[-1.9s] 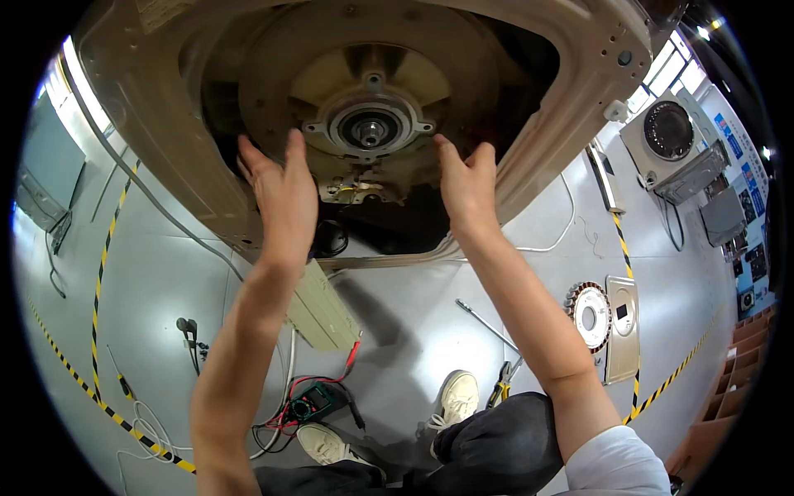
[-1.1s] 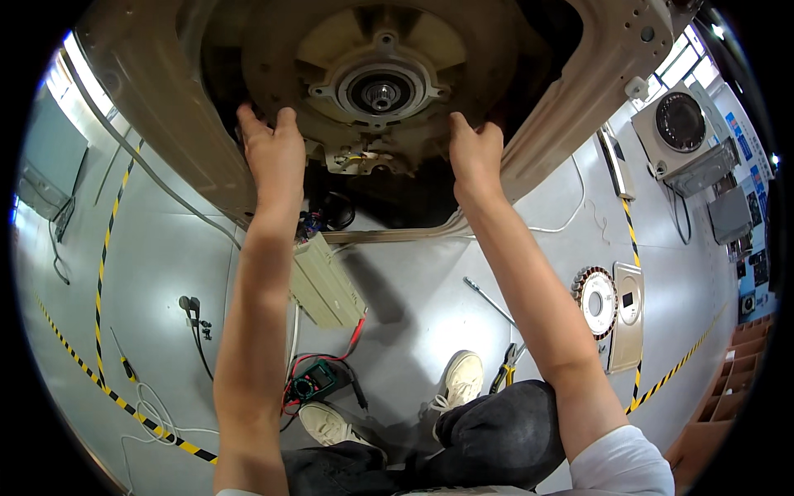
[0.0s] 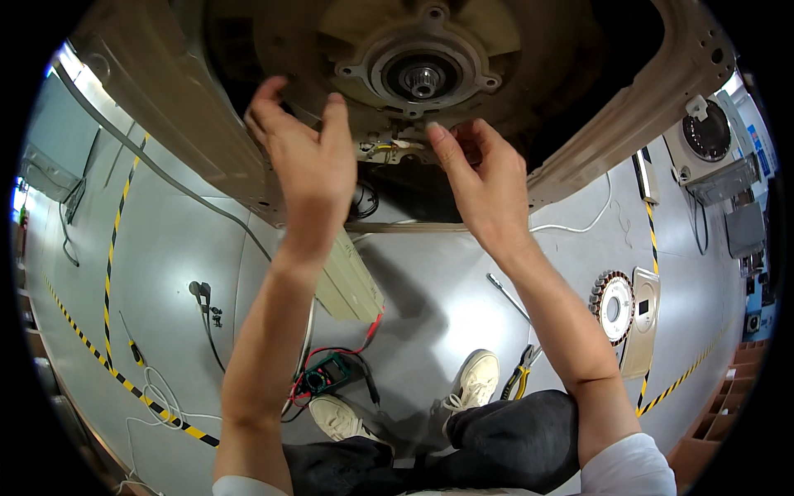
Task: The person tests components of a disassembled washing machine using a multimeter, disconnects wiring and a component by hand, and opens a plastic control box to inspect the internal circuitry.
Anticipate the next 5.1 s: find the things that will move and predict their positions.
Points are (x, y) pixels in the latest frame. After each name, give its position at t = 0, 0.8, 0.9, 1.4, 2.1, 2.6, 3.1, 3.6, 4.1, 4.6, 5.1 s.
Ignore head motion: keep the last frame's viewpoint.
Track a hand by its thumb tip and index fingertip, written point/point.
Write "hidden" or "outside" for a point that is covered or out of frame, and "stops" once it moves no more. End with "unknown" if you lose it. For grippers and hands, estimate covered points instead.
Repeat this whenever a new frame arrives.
left hand: (328, 94)/(277, 81) (348, 65)/(360, 89) (346, 63)/(357, 86) (337, 57)/(355, 82) (343, 51)/(353, 84) (338, 55)/(348, 85) (339, 53)/(341, 83) (359, 111)/(355, 125) (337, 132)/(346, 146) (362, 149)/(361, 151) (367, 147)/(364, 148)
right hand: (433, 134)/(456, 141) (410, 84)/(441, 113) (409, 83)/(439, 114) (441, 69)/(387, 94) (426, 76)/(396, 115) (486, 75)/(470, 109) (484, 74)/(467, 104) (415, 211)/(420, 203) (443, 173)/(441, 170) (446, 156)/(442, 148) (444, 155)/(440, 151)

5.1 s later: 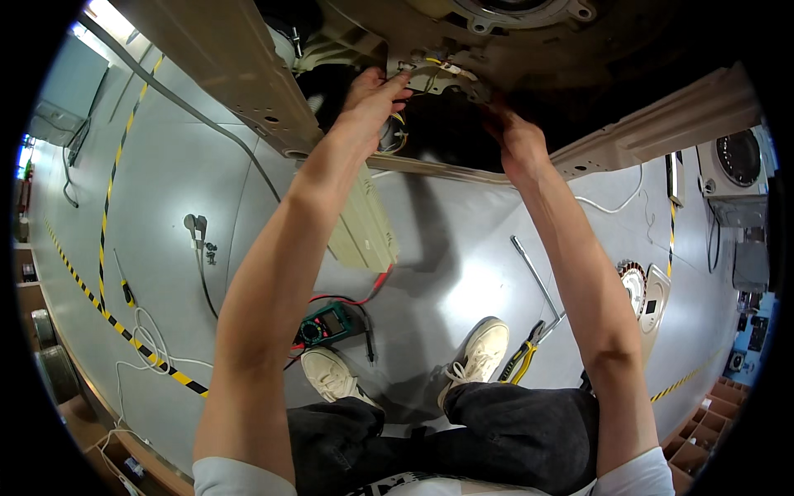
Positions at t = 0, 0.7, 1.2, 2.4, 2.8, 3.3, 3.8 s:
left hand: (408, 74)/(403, 76) (417, 87)/(404, 88) (387, 82)/(373, 73) (389, 185)/(390, 156) (381, 178)/(392, 144) (364, 172)/(382, 138) (365, 173)/(380, 137)
right hand: (494, 99)/(488, 95) (484, 113)/(475, 107) (429, 203)/(437, 163) (445, 211)/(445, 161) (434, 208)/(438, 161) (425, 196)/(430, 157) (428, 195)/(430, 158)

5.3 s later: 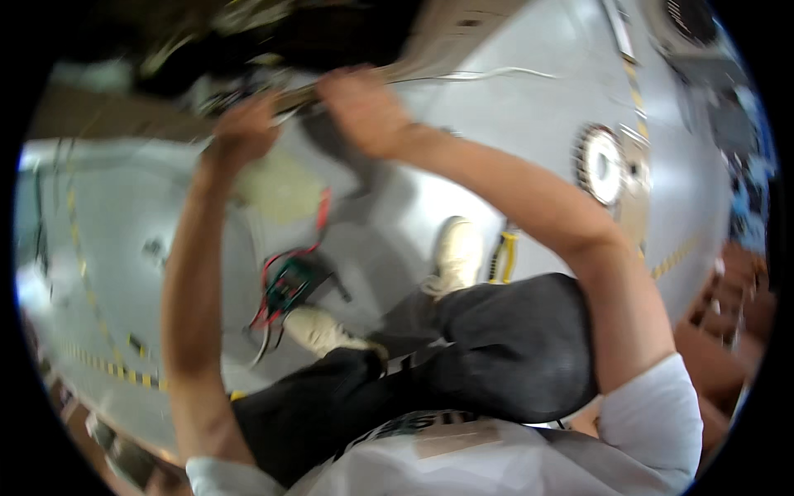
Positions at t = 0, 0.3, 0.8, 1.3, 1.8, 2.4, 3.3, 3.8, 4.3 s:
green digital multimeter: (288, 284) (288, 284) (300, 277) (293, 303) (319, 313) (522, 145) (566, 156) (495, 187) (477, 210)
white motor stator with copper coils: (599, 165) (599, 165) (599, 165) (600, 169) (599, 171) (571, 205) (563, 212) stops
red test probe with lead: (324, 208) (324, 208) (324, 208) (345, 230) (439, 254) (520, 177) hidden hidden (504, 246)
black test probe with lead: (340, 288) (340, 288) (340, 288) (377, 301) (412, 280) hidden hidden hidden hidden
left hand: (274, 127)/(270, 89) (248, 152)/(238, 132) (301, 296)/(280, 257) (288, 328)/(282, 277) (307, 354)/(317, 296) (537, 160)/(508, 143) (589, 167)/(546, 155) (501, 217)/(492, 177) (478, 237)/(475, 187)
right hand: (342, 110)/(327, 89) (363, 111)/(333, 78) (400, 182)/(383, 171) (574, 188)/(597, 189) (570, 159)/(585, 169) (566, 252)/(567, 232) (523, 262)/(517, 271) (584, 307)/(568, 302) (500, 235)/(490, 248)

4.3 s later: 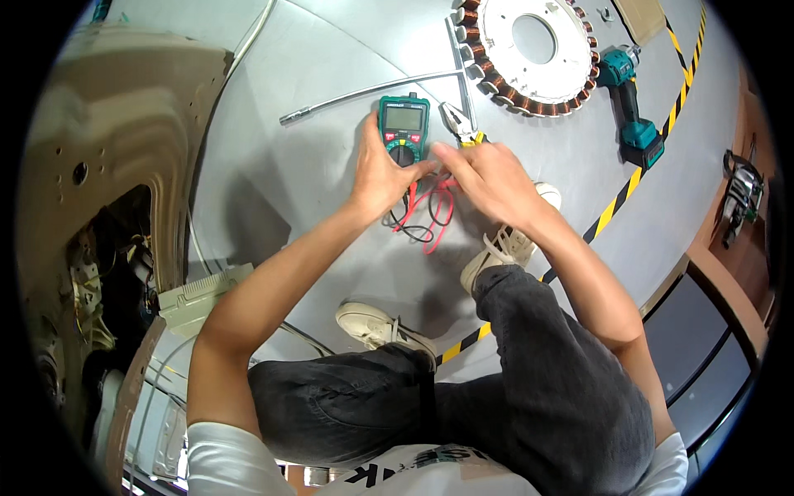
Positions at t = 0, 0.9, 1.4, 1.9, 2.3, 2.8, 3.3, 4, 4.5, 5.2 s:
green digital multimeter: (403, 136) (414, 161) (416, 165) (417, 164) (409, 166) (446, 142) (416, 165) (391, 145) (395, 162) (398, 157)
red test probe with lead: (448, 182) (495, 121) (509, 130) (505, 123) (499, 126) (544, 115) (502, 119) (622, 110) (590, 82) (550, 106)
black test probe with lead: hidden (483, 115) (497, 122) (493, 116) (489, 121) (530, 107) (490, 112) (620, 94) (593, 74) (561, 82)
left hand: (431, 165)/(382, 111) (402, 201)/(391, 142) (408, 202)/(395, 146) (405, 204)/(394, 147) (403, 212)/(385, 152) (437, 190)/(419, 119) (412, 210)/(400, 142) (373, 186)/(369, 128) (384, 196)/(373, 143) (533, 163)/(527, 134)
right hand: (439, 165)/(446, 179) (431, 188)/(424, 177) (445, 191)/(436, 179) (443, 192)/(433, 184) (433, 192)/(421, 184) (474, 176)/(470, 165) (446, 196)/(434, 184) (612, 91)/(612, 87) (654, 76)/(597, 74) (598, 73)/(560, 79)

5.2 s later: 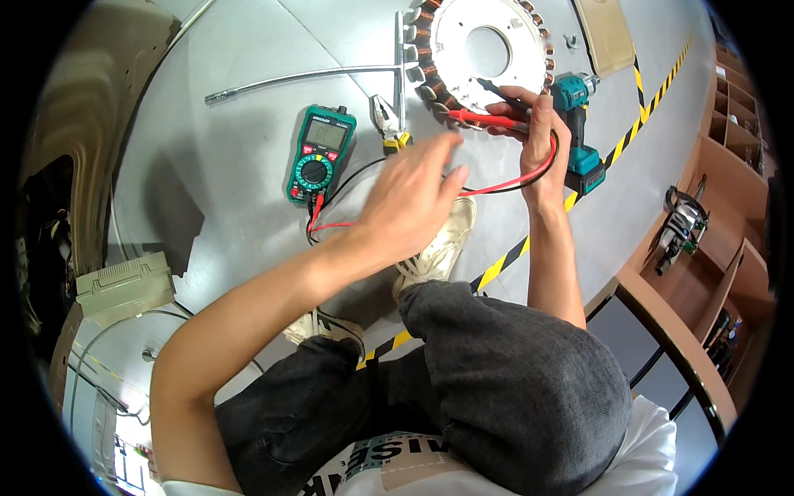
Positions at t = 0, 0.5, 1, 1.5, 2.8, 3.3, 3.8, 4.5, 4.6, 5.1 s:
red test probe with lead: (489, 120) (422, 126) (424, 106) (425, 105) (438, 103) (434, 103) (430, 104) (437, 102) stops
black test probe with lead: (506, 98) (555, 134) (514, 118) (510, 118) (509, 121) (511, 121) (519, 123) (521, 130) stops
left hand: (459, 176)/(458, 146) (450, 111)/(438, 109) (445, 95)/(447, 95) stops
right hand: (547, 93)/(505, 94) (535, 114)/(546, 113) (513, 106)/(498, 104) (507, 107)/(494, 106) (505, 109)/(494, 106) (504, 108)/(493, 106) (513, 110)/(501, 108) (512, 117)/(501, 115) stops

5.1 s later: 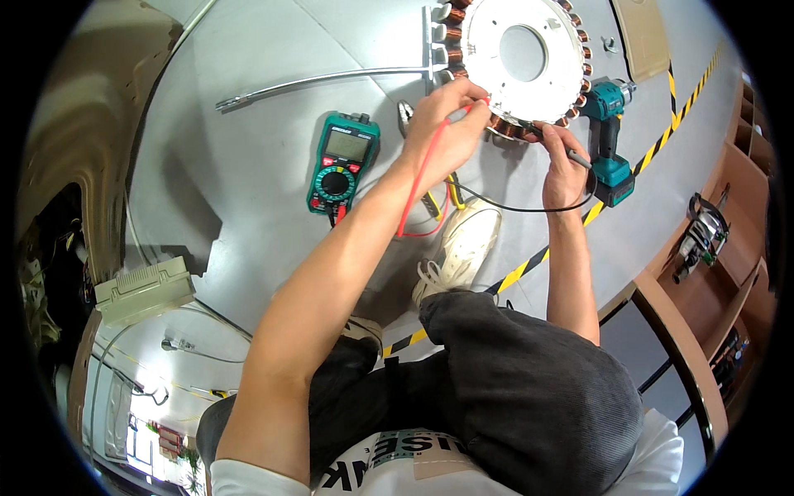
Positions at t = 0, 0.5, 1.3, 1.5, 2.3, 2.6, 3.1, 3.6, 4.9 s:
left hand: (484, 104)/(484, 100) (486, 103)/(488, 101) (496, 115)/(496, 110) (493, 114)/(492, 108) (496, 116)/(494, 110) (496, 117)/(494, 110) (493, 117)/(492, 111) (482, 99)/(486, 97) (483, 105)/(483, 98)

